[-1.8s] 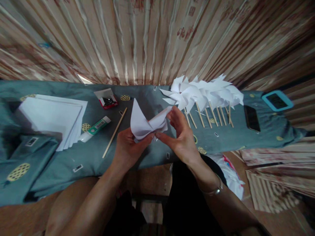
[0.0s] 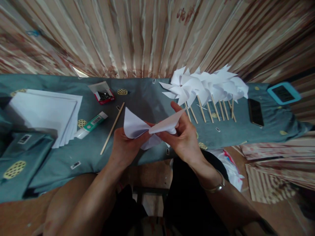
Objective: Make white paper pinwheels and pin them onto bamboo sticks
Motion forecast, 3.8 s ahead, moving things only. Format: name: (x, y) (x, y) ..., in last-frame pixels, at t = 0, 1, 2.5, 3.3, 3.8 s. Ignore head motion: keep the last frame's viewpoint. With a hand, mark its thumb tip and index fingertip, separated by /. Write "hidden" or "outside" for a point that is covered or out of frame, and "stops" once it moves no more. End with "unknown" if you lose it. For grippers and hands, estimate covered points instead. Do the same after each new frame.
left hand: (156, 132)/(152, 129) (153, 131)/(151, 129) (152, 131)/(150, 127) (156, 135)/(152, 129) (119, 122)/(123, 116)
right hand: (154, 132)/(170, 103) (154, 132)/(163, 110) (152, 130)/(161, 113) (153, 132)/(158, 119) (162, 134)/(168, 113)

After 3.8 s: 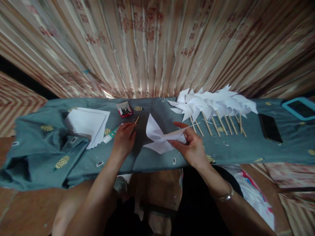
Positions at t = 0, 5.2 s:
white paper pinwheel: (163, 137) (171, 153)
bamboo stick: (129, 132) (143, 148)
left hand: (135, 131)/(138, 126) (152, 148)/(156, 146)

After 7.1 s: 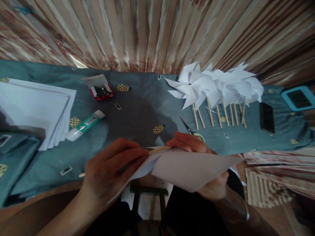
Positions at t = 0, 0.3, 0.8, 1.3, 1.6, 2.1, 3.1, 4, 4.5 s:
white paper pinwheel: (170, 166) (169, 167) (168, 165) (169, 167) (169, 169) (171, 171) (170, 173) (170, 174) (169, 177)
bamboo stick: (125, 161) (123, 161) (124, 161) (125, 161) (124, 161) (125, 163) (123, 166) (122, 166) (125, 171)
left hand: (141, 156)/(148, 156) (141, 157)/(147, 158) (139, 158)/(147, 156) (141, 161)/(148, 157) (141, 160)/(149, 159) (139, 158)/(148, 161) (141, 160)/(151, 163) (143, 163)/(151, 162) (146, 167)/(154, 163)

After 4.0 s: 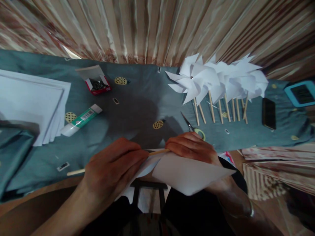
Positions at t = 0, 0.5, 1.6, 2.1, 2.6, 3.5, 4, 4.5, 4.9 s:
white paper pinwheel: (170, 170) (169, 173) (157, 173) (153, 165) (154, 163) (150, 158) stops
bamboo stick: (120, 162) (122, 167) hidden (143, 202) (144, 199) (146, 194) (148, 197) stops
left hand: (142, 159)/(149, 158) (145, 163)/(153, 159) (156, 182)/(156, 178) (153, 176)/(151, 172) unknown
right hand: (172, 159)/(165, 153) (170, 163)/(165, 156) (163, 161)/(163, 159) (156, 159)/(157, 156) (155, 159)/(153, 160) (155, 155)/(155, 153) stops

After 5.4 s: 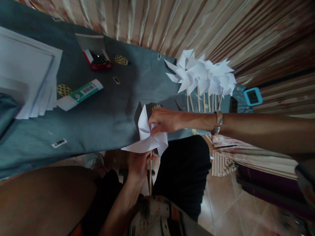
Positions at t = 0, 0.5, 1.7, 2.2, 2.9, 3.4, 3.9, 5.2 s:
left hand: (155, 147)/(150, 146) (155, 148)/(151, 147) (155, 148)/(150, 149) (154, 148)/(149, 149) (156, 146)/(154, 151) (156, 146)/(152, 153) (156, 146)/(151, 154) (157, 144)/(152, 155)

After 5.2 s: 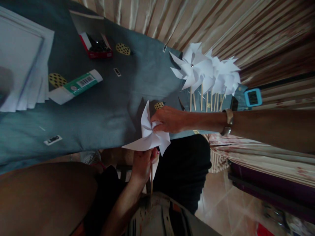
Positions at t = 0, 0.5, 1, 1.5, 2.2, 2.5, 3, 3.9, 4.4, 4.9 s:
white paper pinwheel: (151, 132) (151, 132) (151, 132) (152, 132) (159, 131) (173, 110) (167, 46) (169, 44) (170, 48) (170, 54)
bamboo stick: (152, 163) (151, 164) (151, 164) (151, 165) (158, 174) (173, 164) (165, 107) (161, 95) (156, 97) (157, 101)
left hand: (159, 144)/(153, 155) (159, 145)/(154, 153) (158, 145)/(154, 155) (158, 146)/(153, 153) (167, 148)/(158, 156) (184, 132)/(172, 142) (164, 81)/(167, 79) (167, 96)/(158, 91) (162, 97)/(154, 91) (164, 101)/(154, 95)
right hand: (154, 130)/(154, 128) (154, 131)/(155, 129) (154, 131)/(157, 130) (155, 132)/(158, 132) (182, 104)/(171, 104) (205, 85)/(191, 87) (171, 115)/(157, 123) (155, 107)/(152, 109) (201, 86)/(186, 95) (205, 69)/(191, 68)

